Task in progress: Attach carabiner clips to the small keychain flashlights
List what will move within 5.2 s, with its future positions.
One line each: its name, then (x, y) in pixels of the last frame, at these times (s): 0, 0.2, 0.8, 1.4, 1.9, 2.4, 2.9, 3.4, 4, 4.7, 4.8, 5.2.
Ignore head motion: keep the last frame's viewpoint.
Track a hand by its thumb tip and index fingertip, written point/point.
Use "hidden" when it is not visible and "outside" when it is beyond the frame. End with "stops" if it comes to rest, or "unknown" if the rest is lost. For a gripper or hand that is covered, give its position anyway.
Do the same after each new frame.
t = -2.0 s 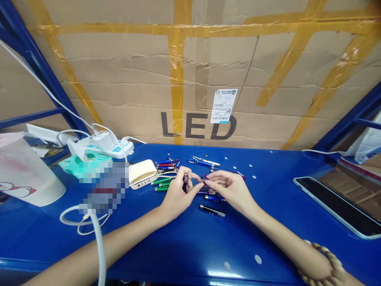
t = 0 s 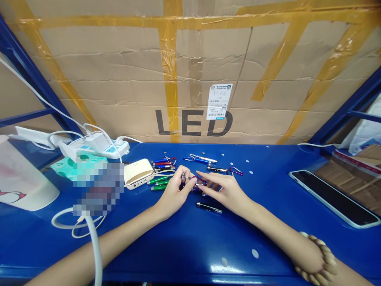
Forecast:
purple keychain flashlight: (183, 180) (184, 181) (184, 183) (184, 184) (185, 184) (182, 183) (180, 182) (181, 181) (192, 188) stops
purple carabiner clip: (201, 184) (198, 180) (199, 178) (200, 177) (200, 178) (201, 174) (206, 169) (202, 181) hidden hidden hidden (201, 180)
left hand: (197, 177)/(187, 181) (195, 178)/(188, 183) (198, 180)/(189, 184) (200, 183)/(191, 184) (200, 184)/(190, 185) (195, 180)/(185, 184) (197, 180)/(184, 182) (200, 183)/(185, 178) (201, 188)/(202, 181) (198, 193)/(199, 180) (200, 193)/(200, 180) (197, 189)/(199, 181)
right hand: (200, 188)/(193, 175) (200, 189)/(192, 178) (202, 188)/(197, 185) (205, 184)/(200, 184) (206, 184)/(199, 181) (203, 178)/(197, 184) (206, 172)/(203, 174) (205, 182)/(198, 182) (203, 182)/(199, 184) (198, 186)/(197, 189) (199, 186)/(197, 188) (202, 186)/(204, 196)

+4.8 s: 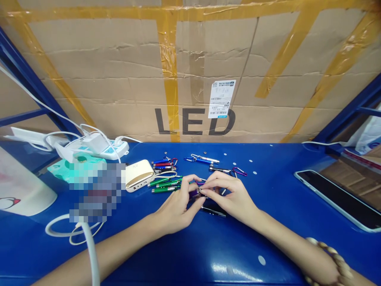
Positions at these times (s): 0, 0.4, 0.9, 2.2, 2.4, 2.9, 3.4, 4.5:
purple keychain flashlight: (194, 193) (194, 191) (200, 198) (193, 186) (194, 185) (194, 185) (193, 184) (191, 185)
left hand: (203, 197)/(202, 183) (199, 192)/(202, 184) (200, 200)/(207, 198) (198, 185)/(202, 178) (198, 185)/(202, 178) (199, 186)/(202, 178) (197, 184)/(201, 177) (199, 192)/(197, 188)
right hand: (202, 190)/(200, 192) (205, 190)/(207, 200) (202, 200)/(209, 213) (211, 171)/(211, 183) (210, 172)/(211, 185) (209, 174)/(212, 187) (209, 175)/(213, 188) (234, 159)/(226, 156)

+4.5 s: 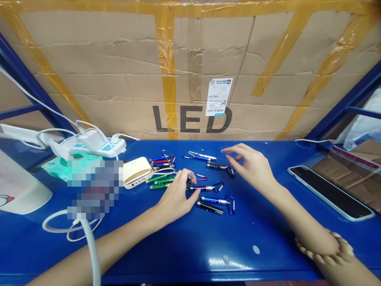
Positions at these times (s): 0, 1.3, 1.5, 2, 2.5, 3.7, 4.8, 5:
purple keychain flashlight: (189, 180) (183, 175) (181, 175) (183, 179) (186, 185) (192, 193) (186, 182) (186, 179)
purple carabiner clip: (201, 178) (201, 180) (202, 176) (199, 185) (196, 193) (200, 183) (195, 177) (197, 175)
left hand: (197, 187)/(195, 183) (193, 179)/(190, 177) (193, 176)/(190, 175) (193, 176)/(188, 182) (194, 181)/(190, 186) (197, 191)/(191, 200) (191, 184)/(189, 185) (191, 182)/(190, 182)
right hand: (230, 155)/(223, 153) (205, 181)/(204, 180) (206, 176)/(206, 177) (202, 194)/(197, 184) (196, 197)/(197, 197) (203, 186)/(200, 185) (201, 186)/(192, 175) (206, 178)/(197, 174)

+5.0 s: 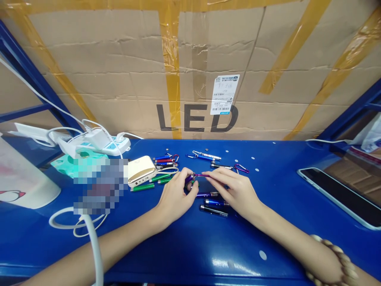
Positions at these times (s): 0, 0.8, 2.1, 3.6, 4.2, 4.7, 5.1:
purple keychain flashlight: (189, 179) (196, 173) (220, 172) (205, 169) stops
purple carabiner clip: (201, 176) (213, 166) (229, 160) (221, 171) stops
green keychain flashlight: (143, 188) (143, 188) (143, 188) (143, 188) (143, 188) (137, 188) (151, 174)
black keychain flashlight: (214, 211) (214, 211) (205, 196) (204, 193) (208, 194) stops
blue flashlight with carabiner: (215, 203) (215, 203) (209, 190) (208, 186) stops
purple flashlight with carabiner: (206, 195) (206, 195) (204, 183) (202, 181) (197, 184) stops
silver button battery: hidden hidden hidden hidden hidden (174, 203) (187, 198)
left hand: (195, 182)/(193, 182) (192, 177)/(195, 171) (205, 197)/(201, 191) (194, 178)/(189, 171) (198, 190)/(187, 173) (150, 188)/(154, 187) (144, 179)/(151, 183)
right hand: (210, 178)/(201, 174) (215, 167)/(211, 167) (233, 155)/(225, 153) (229, 158)/(225, 158) (239, 169)/(238, 165) (239, 164)/(240, 162) (239, 161)/(238, 160)

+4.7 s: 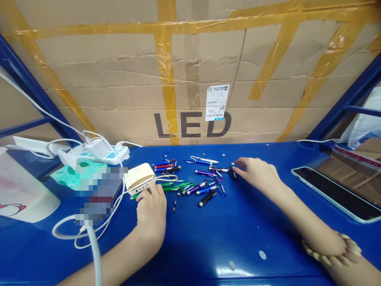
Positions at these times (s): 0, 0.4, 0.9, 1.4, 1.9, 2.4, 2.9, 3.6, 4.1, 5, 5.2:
green keychain flashlight: (138, 195) (151, 181) (169, 162) (158, 159) (163, 167) (170, 177) (185, 190) (184, 186) (173, 173) (188, 191) (186, 193)
silver button battery: (174, 209) (187, 203) stops
left hand: (150, 195)/(154, 194) (144, 187)/(151, 190) (173, 160)/(170, 156) (161, 153)/(165, 151) (168, 162)/(173, 160) (175, 172)/(178, 173) (190, 194)/(191, 199) (189, 189)/(192, 194) (179, 176)/(181, 179) (191, 193)/(195, 199) (191, 193)/(194, 200)
right hand: (235, 167)/(236, 165) (234, 165)/(234, 164) outside/(141, 250) (139, 234)/(131, 216) (188, 199)/(174, 199) (192, 191)/(187, 192) (194, 192)/(192, 176) (196, 182)/(196, 175) (209, 207)/(204, 202) (198, 187)/(193, 176) (196, 192)/(192, 177)

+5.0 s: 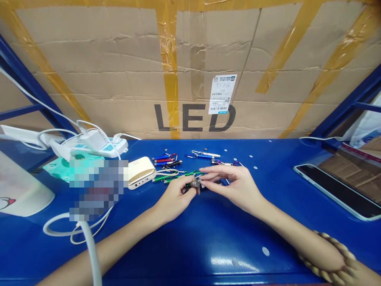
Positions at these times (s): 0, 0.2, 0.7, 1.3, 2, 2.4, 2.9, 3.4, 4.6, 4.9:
green keychain flashlight: (190, 186) (189, 189) (183, 180) (186, 188) (191, 191) (189, 189) (187, 186) (181, 180) (191, 188) (189, 188)
left hand: (194, 189)/(198, 195) (194, 189)/(197, 196) (189, 181)/(188, 188) (188, 182)/(183, 196) (191, 183)/(186, 196) (188, 180)/(182, 192) (188, 177)/(184, 192) (183, 172)/(182, 187) (194, 177)/(184, 193) (194, 177)/(183, 192)
right hand: (203, 183)/(197, 170) (201, 187)/(195, 172) (203, 175)/(200, 170) (200, 185)/(199, 185) (200, 191)/(197, 189) (196, 196)/(190, 188) (192, 203)/(188, 201) (186, 217)/(180, 204) (202, 193)/(192, 191) (200, 194)/(187, 190)

